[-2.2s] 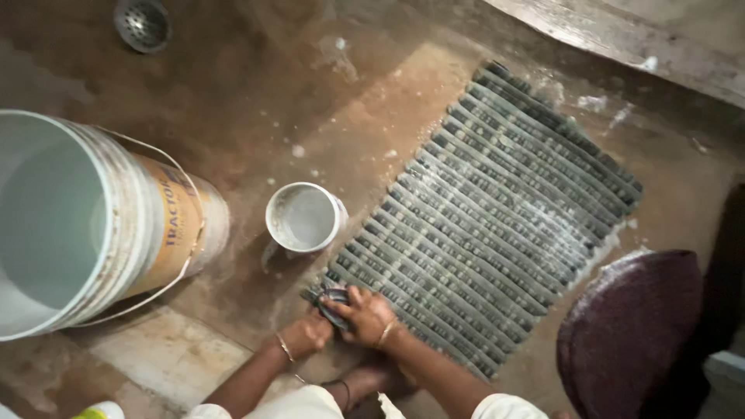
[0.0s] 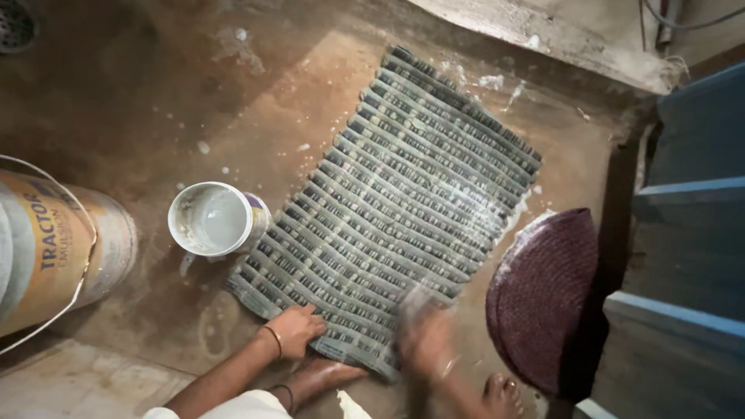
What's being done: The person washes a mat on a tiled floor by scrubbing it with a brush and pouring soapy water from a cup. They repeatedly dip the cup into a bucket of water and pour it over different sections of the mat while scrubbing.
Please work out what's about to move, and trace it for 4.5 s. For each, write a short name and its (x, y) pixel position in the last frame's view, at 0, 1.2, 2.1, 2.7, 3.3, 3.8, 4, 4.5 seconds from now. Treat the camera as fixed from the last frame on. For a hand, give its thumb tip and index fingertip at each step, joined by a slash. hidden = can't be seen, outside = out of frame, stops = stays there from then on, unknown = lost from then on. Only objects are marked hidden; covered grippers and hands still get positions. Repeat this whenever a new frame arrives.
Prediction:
dark oval scrub brush: (417, 307) (435, 288) (390, 326) (381, 324) (393, 309) (375, 331) (481, 210) (429, 204)
left hand: (307, 339)/(314, 332) (308, 333)/(314, 329) (333, 341)/(351, 328) (325, 330)/(326, 331) (297, 338)/(318, 338) (303, 346)/(327, 349) (307, 352)/(332, 352) (283, 354)/(329, 319)
right hand: (419, 316)/(436, 300) (425, 309)/(421, 292) (411, 324)/(399, 306) (401, 334)/(387, 309) (410, 320)/(405, 297) (388, 343)/(385, 313) (462, 233)/(471, 209) (424, 230)/(423, 214)

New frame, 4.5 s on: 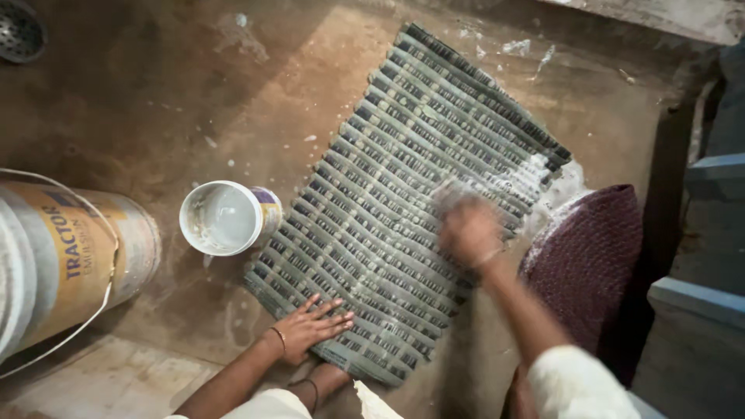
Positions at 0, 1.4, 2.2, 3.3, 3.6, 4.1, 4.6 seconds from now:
grey-green woven mat: (405, 209) (414, 233) (384, 239) (378, 242) (387, 241) (394, 247) (384, 254)
dark oval scrub brush: (452, 200) (392, 223) (494, 168) (455, 146) (302, 234) (289, 235) (355, 207)
left hand: (306, 355)/(350, 321) (319, 303)/(311, 302) (314, 247)/(295, 224) (329, 274)/(313, 273) (325, 269)/(311, 262) (339, 307)/(336, 295) (333, 310)/(326, 304)
right hand: (447, 228)/(445, 211) (398, 237)/(414, 222) (459, 181)/(478, 161) (430, 166)/(443, 138) (324, 230)/(319, 212) (312, 233)/(302, 213) (349, 232)/(351, 214)

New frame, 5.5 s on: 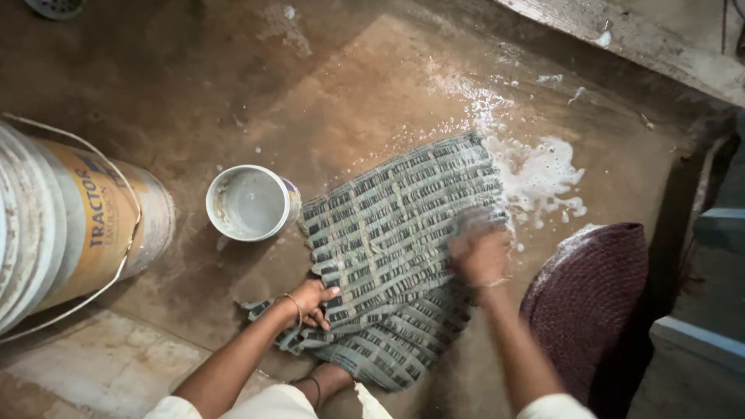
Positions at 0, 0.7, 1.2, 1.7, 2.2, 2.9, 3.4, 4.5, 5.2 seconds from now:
dark oval scrub brush: (474, 226) (490, 206) (500, 168) (441, 172) (392, 175) (467, 153) (488, 194) (510, 212) (456, 210)
left hand: (338, 291)/(338, 298) (336, 284)/(332, 295) (319, 277)/(310, 299) (321, 278)/(306, 283) (311, 283)/(313, 263) (315, 277)/(313, 259) (335, 292)/(312, 231) stops
right hand: (451, 241)/(469, 236) (447, 213)/(468, 198) (453, 180)/(466, 158) (408, 194)/(417, 173) (377, 197)/(387, 175) (441, 172)/(460, 152) (461, 202)/(472, 181) (472, 213)/(495, 197) (429, 216)/(468, 203)

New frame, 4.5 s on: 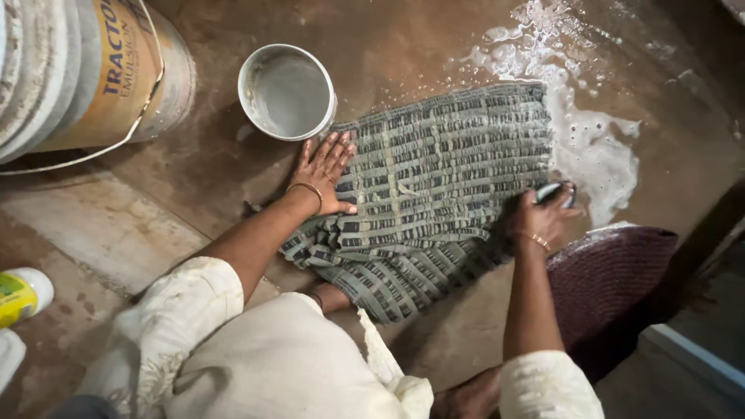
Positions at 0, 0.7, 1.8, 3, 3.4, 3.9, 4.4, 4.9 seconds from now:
grey-green woven mat: (425, 196) (422, 198) (426, 215) (426, 215) (420, 220) (415, 220) (423, 217) (415, 214)
dark oval scrub brush: (552, 194) (497, 176) (449, 133) (374, 188) (480, 139) (533, 148) (558, 176) (534, 188)
left hand: (354, 212)/(351, 144) (354, 215)/(351, 151) (362, 251)/(378, 217) (359, 255)/(369, 224) (359, 254)/(375, 220) stops
right hand: (514, 184)/(541, 176) (467, 173)/(512, 173) (430, 152)/(444, 136) (388, 199)/(387, 173) (461, 146)/(483, 135) (496, 154)/(527, 146) (523, 175)/(564, 163) (497, 190)/(523, 181)

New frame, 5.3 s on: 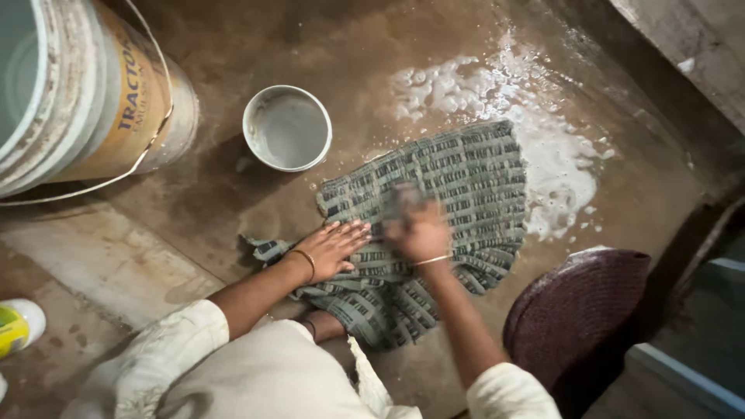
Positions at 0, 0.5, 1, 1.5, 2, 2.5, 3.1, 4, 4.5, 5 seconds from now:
grey-green woven mat: (413, 233) (418, 233) (418, 232) (410, 235) (420, 232) (429, 244) (415, 261) (468, 255) (457, 225) (481, 236)
dark oval scrub brush: (404, 207) (380, 210) (431, 174) (536, 142) (501, 140) (478, 308) (456, 373) (686, 345) (639, 315) (505, 256)
left hand: (353, 268)/(364, 237) (351, 267)/(361, 237) (354, 268)/(371, 236) (351, 269)/(368, 236) (353, 266)/(369, 235) (390, 220)/(393, 167) (406, 184)/(409, 155) (338, 226)/(338, 206) (290, 195)/(276, 185) (304, 227)/(293, 203)
right hand: (401, 226)/(418, 211) (385, 217)/(397, 194) (412, 194)/(423, 188) (497, 151)/(532, 141) (459, 163)/(478, 151) (422, 303)/(457, 279) (429, 300)/(446, 308) (550, 226)/(611, 238) (500, 248)/(526, 230) (402, 249)/(416, 219)

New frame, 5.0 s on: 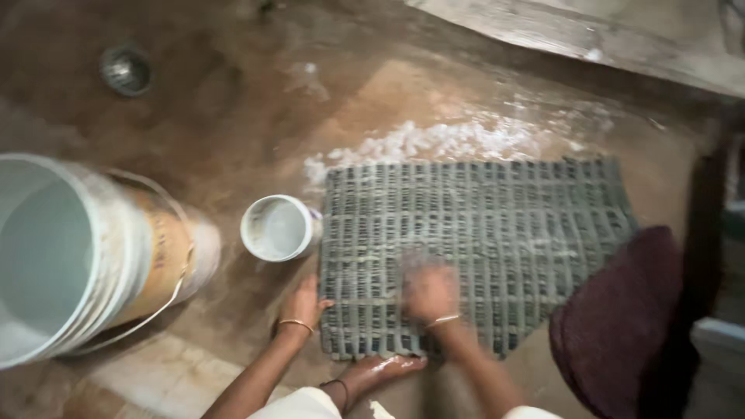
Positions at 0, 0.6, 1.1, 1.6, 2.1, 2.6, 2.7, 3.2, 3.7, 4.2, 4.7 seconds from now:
grey-green woven mat: (466, 256) (452, 265) (452, 265) (452, 265) (452, 265) (452, 265) (452, 265) (452, 265) (454, 256) (458, 253) (459, 249)
dark oval scrub brush: (419, 268) (388, 285) (361, 358) (361, 358) (361, 358) (361, 358) (361, 358) (340, 312) (329, 302) (383, 266) (398, 210)
small white plastic cup: (281, 228) (275, 232) (368, 265) (407, 261) (416, 261) (345, 225) (301, 206) (259, 224) stops
left hand: (326, 304)/(311, 287) (281, 264)/(281, 264) (351, 297)/(345, 299) (388, 304)/(378, 305) (398, 305)/(387, 305) (336, 256)/(336, 261) (307, 245)/(309, 249) (311, 267)/(297, 233) (348, 339)/(340, 285) (349, 336)/(334, 275) (342, 360)/(351, 340)
right hand: (411, 294)/(412, 262) (393, 299)/(396, 264) (367, 268)/(370, 263) (388, 280)/(386, 281) (405, 243)/(399, 251) (469, 232)/(463, 243) (437, 258)/(435, 248) (375, 310)/(357, 279) (360, 305)/(363, 276) (389, 287)/(388, 269) (420, 244)/(428, 235)

